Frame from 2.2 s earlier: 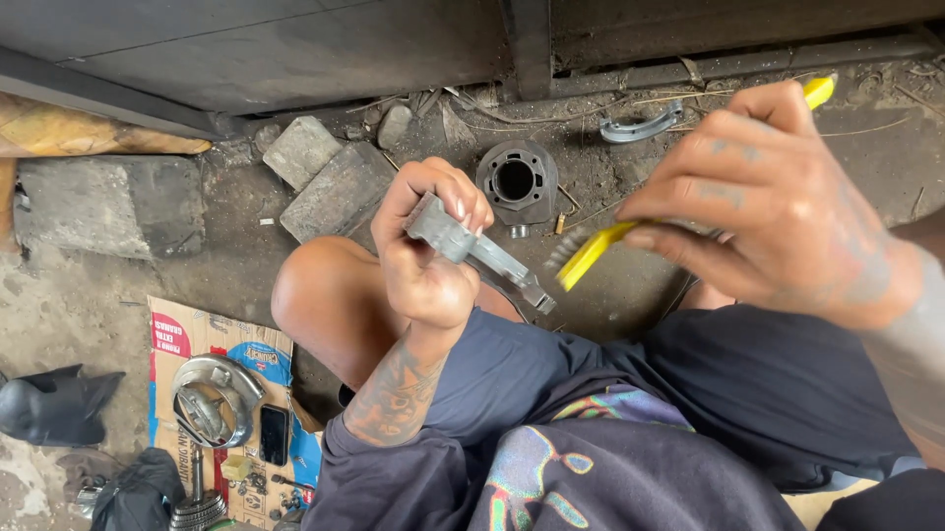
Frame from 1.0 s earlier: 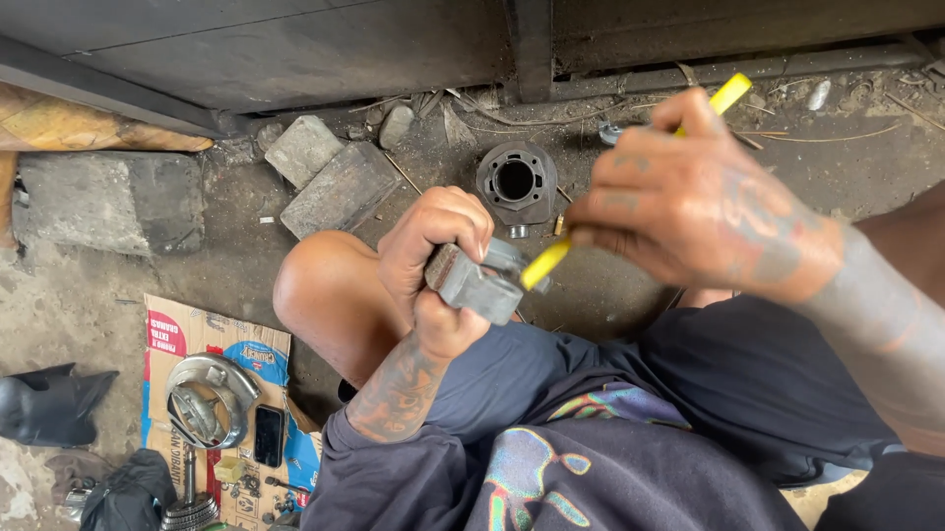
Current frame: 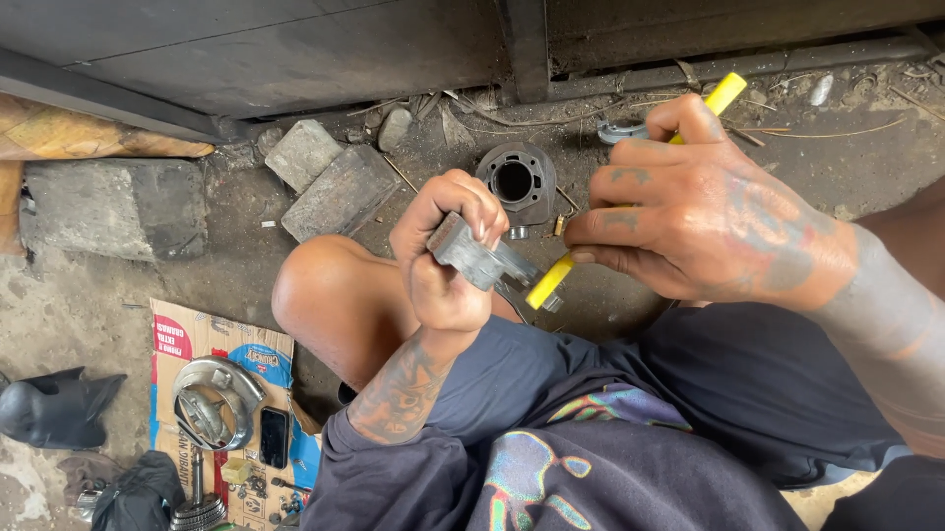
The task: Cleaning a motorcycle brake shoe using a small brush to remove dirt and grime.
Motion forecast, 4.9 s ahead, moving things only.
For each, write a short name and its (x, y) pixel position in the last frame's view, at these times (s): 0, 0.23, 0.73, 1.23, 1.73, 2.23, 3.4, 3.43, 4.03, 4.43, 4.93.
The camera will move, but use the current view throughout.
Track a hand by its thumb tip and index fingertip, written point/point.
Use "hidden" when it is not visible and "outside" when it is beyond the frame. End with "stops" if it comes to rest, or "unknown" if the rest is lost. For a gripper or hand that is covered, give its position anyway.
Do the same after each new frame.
grey metal brake shoe: (484, 260) (485, 257) (481, 255) (476, 253) (491, 258) (470, 241) (469, 250) (465, 249) (467, 239) (481, 245) (477, 250)
small yellow brush: (563, 267) (563, 269) (571, 250) (561, 253) (564, 259) (567, 240) (547, 257) (547, 257) (634, 219) (541, 267) (569, 257)
left hand: (451, 241)/(481, 232) (454, 241)/(483, 232) (441, 238)/(476, 225) (439, 241)/(468, 224) (467, 250)/(488, 226) (441, 236)/(463, 211) (434, 244)/(462, 220) (428, 239)/(459, 219) (438, 238)/(456, 212) (457, 246)/(481, 217) (443, 239)/(472, 216)
right hand: (580, 259)/(576, 241) (578, 259)/(577, 242) (597, 235)/(591, 224) (590, 243)/(576, 227) (579, 242)/(581, 231) (595, 228)/(588, 208) (568, 235)/(564, 221) (569, 235)/(563, 222) (666, 200)/(662, 199) (556, 258)/(554, 237) (589, 245)/(600, 242)

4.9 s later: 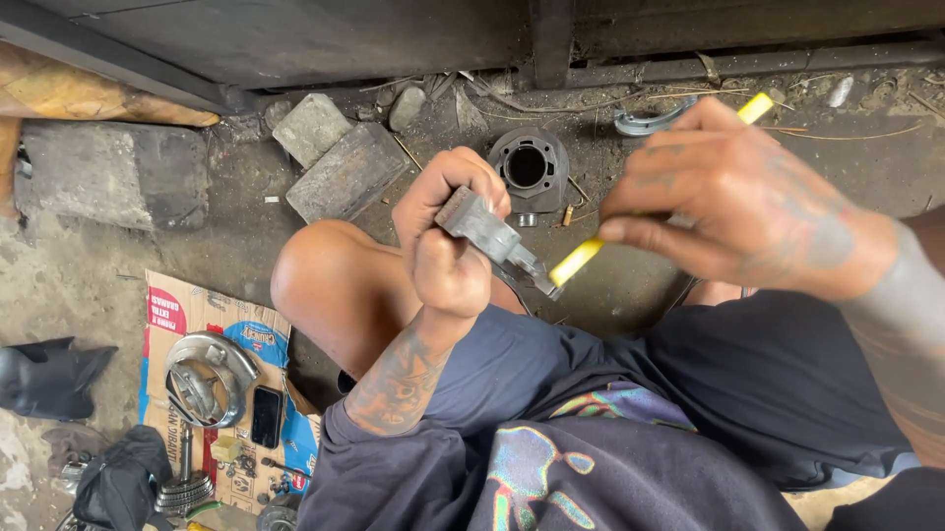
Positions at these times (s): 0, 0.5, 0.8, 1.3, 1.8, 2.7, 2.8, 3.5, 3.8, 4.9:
grey metal brake shoe: (495, 237) (472, 239) (494, 231) (476, 232) (489, 254) (483, 239) (483, 238) (475, 238) (480, 236) (485, 227)
small yellow brush: (588, 249) (625, 293) (571, 266) (639, 264) (550, 262) (546, 273) (546, 285) (552, 266) (549, 267) (562, 262)
left hand: (460, 225)/(491, 202) (431, 218)/(460, 202) (471, 222)/(498, 207) (440, 205)/(460, 201) (451, 237)/(506, 242) (454, 208)/(491, 217) (459, 212)/(496, 216) (450, 211)/(478, 214) (453, 218)/(486, 208) (462, 226)/(488, 190)
right hand: (609, 237)/(621, 234) (649, 276)/(668, 295) (592, 258)/(601, 249) (664, 239)/(673, 257) (568, 246)/(592, 228) (568, 254)/(601, 240) (565, 269)/(601, 253) (576, 247)/(607, 235) (576, 248)/(605, 231) (602, 237)/(625, 223)

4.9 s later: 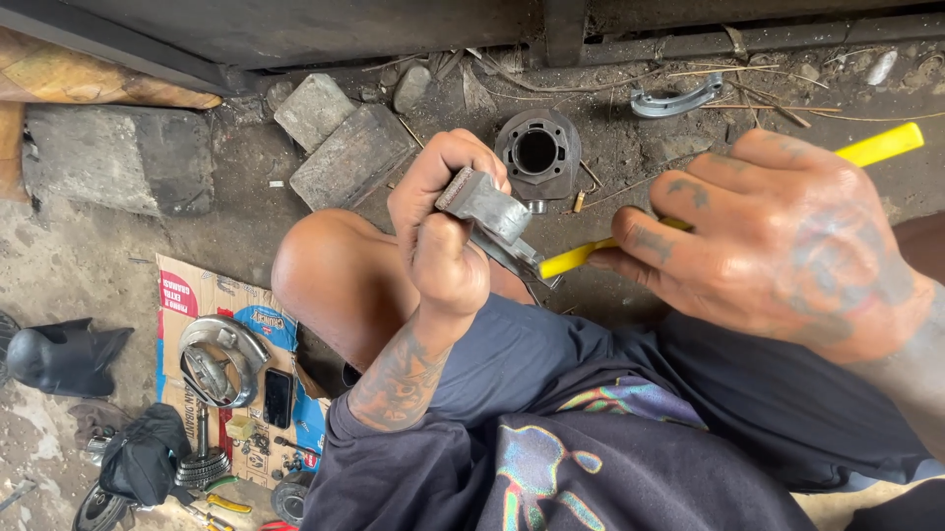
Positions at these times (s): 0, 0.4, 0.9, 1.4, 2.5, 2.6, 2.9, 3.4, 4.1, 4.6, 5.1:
grey metal brake shoe: (493, 223) (506, 219) (506, 222) (504, 228) (531, 192) (534, 196) (541, 209) (546, 214) (544, 215) (535, 206) (541, 207)
small yellow brush: (574, 258) (566, 266) (560, 271) (587, 266) (604, 180) (605, 183) (606, 172) (592, 178) (574, 174) (590, 160) (587, 159)
left hand: (469, 221)/(497, 183) (483, 219)/(520, 189) (473, 203)/(513, 183) (467, 178)/(505, 171) (525, 227)/(506, 172) (530, 230)/(509, 180) (534, 237)/(508, 199) (542, 242)/(513, 207) (543, 240)/(518, 209) (534, 233)/(506, 202) (543, 237)/(512, 204)
right hand: (619, 232)/(644, 218) (600, 252)/(627, 233) (586, 257)/(612, 232) (616, 263)/(632, 243) (629, 206)/(654, 196) (632, 213)/(656, 201) (635, 206)/(659, 203) (617, 203)/(640, 211) (610, 230)/(611, 203) (618, 190)/(637, 195) (613, 189)/(631, 194)

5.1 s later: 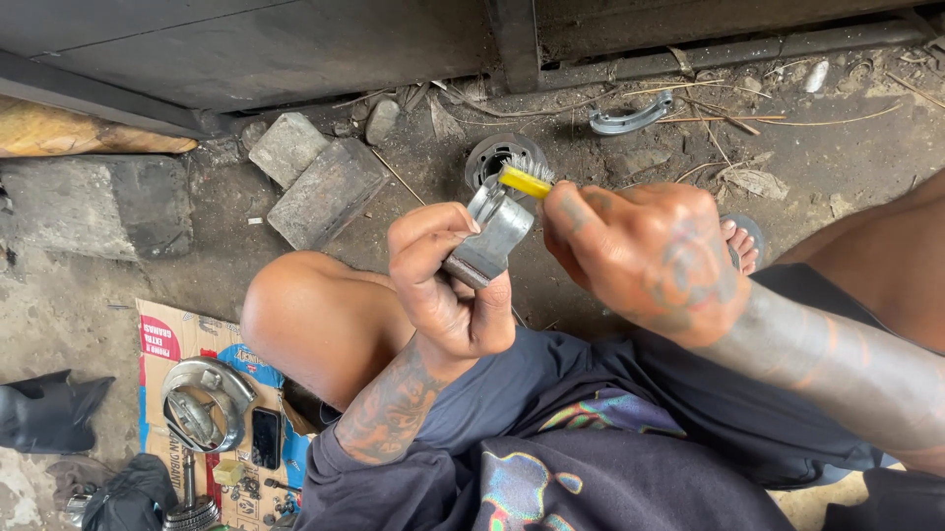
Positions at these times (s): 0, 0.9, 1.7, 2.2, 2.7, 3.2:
grey metal brake shoe: (490, 236) (489, 232) (455, 261) (500, 288) (486, 307) (475, 303)
small yellow brush: (533, 186) (537, 160) (595, 216) (577, 205) (550, 296) (541, 260)
left hand: (495, 263)/(460, 235) (492, 257)/(454, 245) (445, 280)/(408, 245) (502, 305)/(492, 254) (495, 323)/(479, 267) (480, 312)/(459, 260)
right hand: (561, 213)/(576, 217) (558, 176)/(590, 193) (619, 200)/(613, 182) (603, 158)/(601, 177) (559, 276)/(563, 285) (553, 230)/(551, 229)

